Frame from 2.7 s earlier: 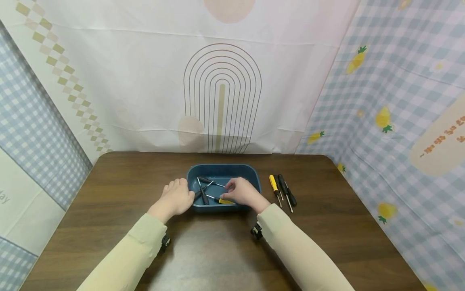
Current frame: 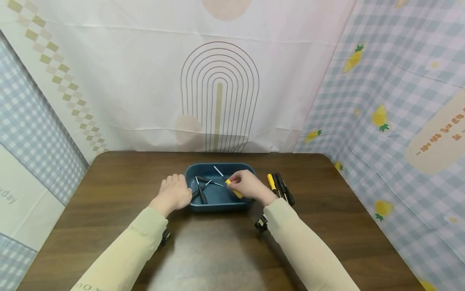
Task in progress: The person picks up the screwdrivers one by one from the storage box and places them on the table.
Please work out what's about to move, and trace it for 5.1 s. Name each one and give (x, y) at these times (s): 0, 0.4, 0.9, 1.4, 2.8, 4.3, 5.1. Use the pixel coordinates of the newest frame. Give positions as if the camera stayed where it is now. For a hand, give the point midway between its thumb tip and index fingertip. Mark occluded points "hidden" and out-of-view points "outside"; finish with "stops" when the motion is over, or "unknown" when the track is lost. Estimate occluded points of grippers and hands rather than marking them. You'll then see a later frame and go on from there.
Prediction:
yellow-handled screwdriver: (229, 183) (246, 170) (268, 170) (290, 180) (294, 191) stops
right hand: (231, 184) (247, 172) (269, 170) (291, 180) (296, 192) (287, 173) (228, 181)

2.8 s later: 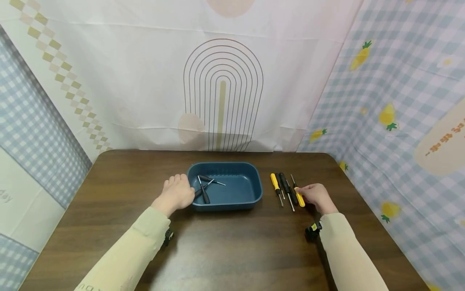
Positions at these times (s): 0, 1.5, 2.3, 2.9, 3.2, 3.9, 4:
right hand: (300, 192) (291, 173) (231, 181) (212, 196) stops

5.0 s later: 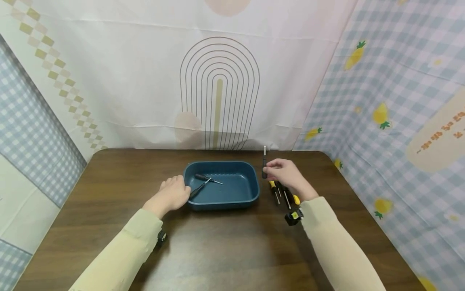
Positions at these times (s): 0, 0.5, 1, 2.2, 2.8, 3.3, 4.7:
black-handled screwdriver: (264, 164) (290, 171) (301, 190) (299, 192) stops
right hand: (266, 168) (292, 175) (303, 192) (302, 194) (304, 187) (291, 172) (204, 188)

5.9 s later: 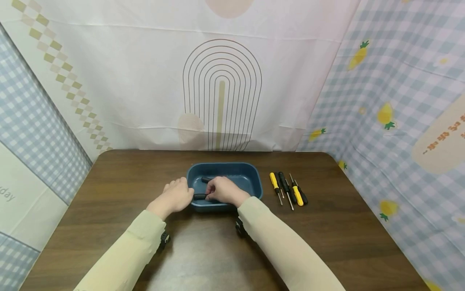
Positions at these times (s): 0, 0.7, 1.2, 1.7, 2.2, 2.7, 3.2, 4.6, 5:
black-handled screwdriver: (206, 196) (216, 185) (233, 168) (262, 164) (286, 168) (304, 179) (302, 184) stops
right hand: (209, 197) (219, 186) (236, 171) (264, 166) (288, 169) (305, 179) (304, 185) stops

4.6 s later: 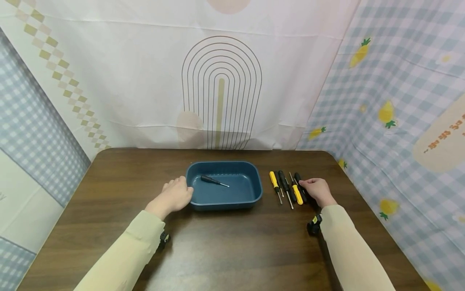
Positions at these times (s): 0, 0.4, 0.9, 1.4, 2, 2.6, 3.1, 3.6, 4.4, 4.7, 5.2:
right hand: (303, 184) (303, 182) (300, 174) (282, 165) (253, 163) (225, 173) (218, 180) (220, 183) (224, 185) (219, 184) (220, 185)

